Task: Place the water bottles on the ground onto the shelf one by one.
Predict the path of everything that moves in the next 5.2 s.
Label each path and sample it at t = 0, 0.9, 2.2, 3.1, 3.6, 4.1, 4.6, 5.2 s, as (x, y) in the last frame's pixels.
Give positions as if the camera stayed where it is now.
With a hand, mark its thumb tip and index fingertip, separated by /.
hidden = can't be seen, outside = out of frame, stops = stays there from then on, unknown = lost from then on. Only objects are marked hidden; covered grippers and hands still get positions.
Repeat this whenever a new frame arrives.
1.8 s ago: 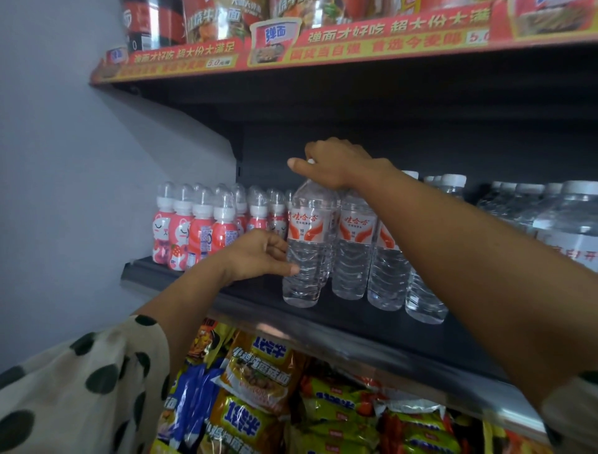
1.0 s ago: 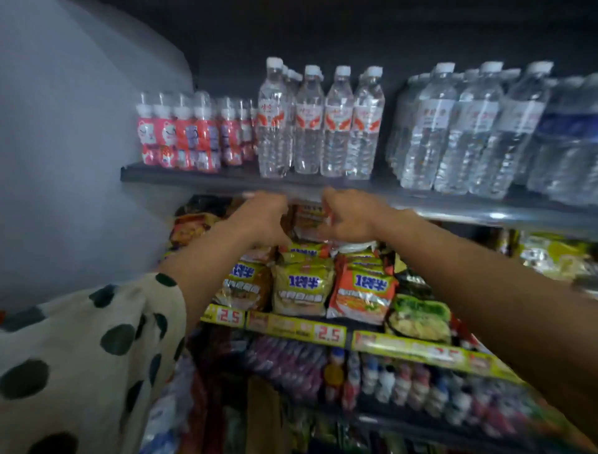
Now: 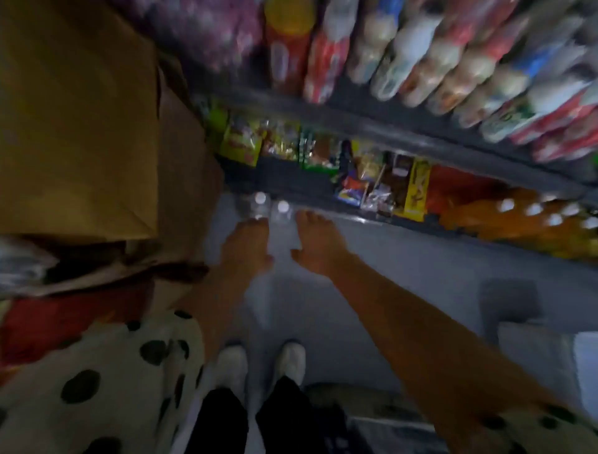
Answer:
clear water bottle with red-and-white label: (227, 263) (264, 239) hidden hidden hidden hidden hidden hidden
left hand: (272, 254)/(261, 222) (256, 260)/(250, 237) unknown
right hand: (291, 249)/(299, 215) (268, 237)/(262, 215) unknown

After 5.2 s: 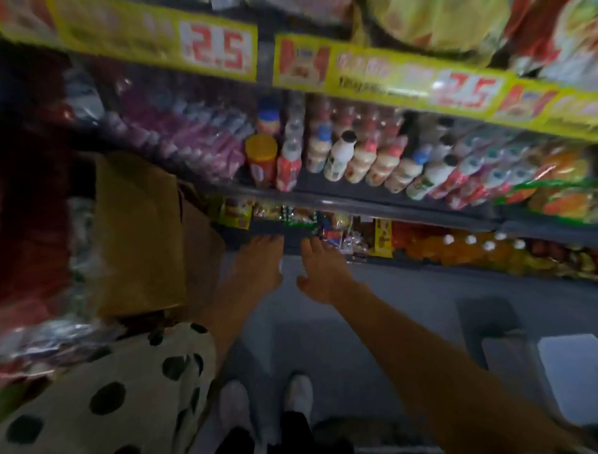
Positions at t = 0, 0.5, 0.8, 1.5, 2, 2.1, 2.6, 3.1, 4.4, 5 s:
clear water bottle with red-and-white label: (253, 285) (268, 264) (272, 259) (285, 238) hidden hidden hidden hidden hidden hidden
left hand: (278, 269)/(278, 246) (265, 280)/(263, 263) (261, 281)/(260, 266) (264, 265)/(268, 208) unknown
right hand: (298, 277)/(304, 242) (274, 274)/(275, 253) (274, 267)/(271, 252) (280, 213)/(279, 206) unknown

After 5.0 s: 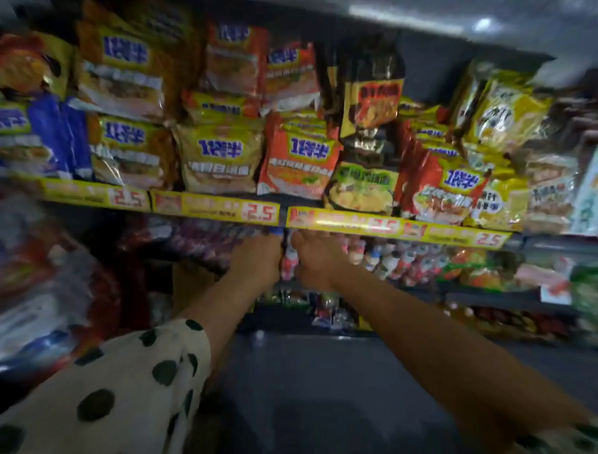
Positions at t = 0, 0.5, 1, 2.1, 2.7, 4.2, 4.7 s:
clear water bottle with red-and-white label: (259, 339) (259, 339) (255, 343) (323, 265) outside outside outside
left hand: (279, 262)/(275, 250) (280, 367)/(276, 353) (257, 366)/(253, 354) (313, 304)/(319, 260) (363, 15)/outside outside outside
right hand: (293, 267)/(296, 235) (287, 362)/(287, 343) (258, 345)/(255, 330) (331, 223)/(316, 221) unknown

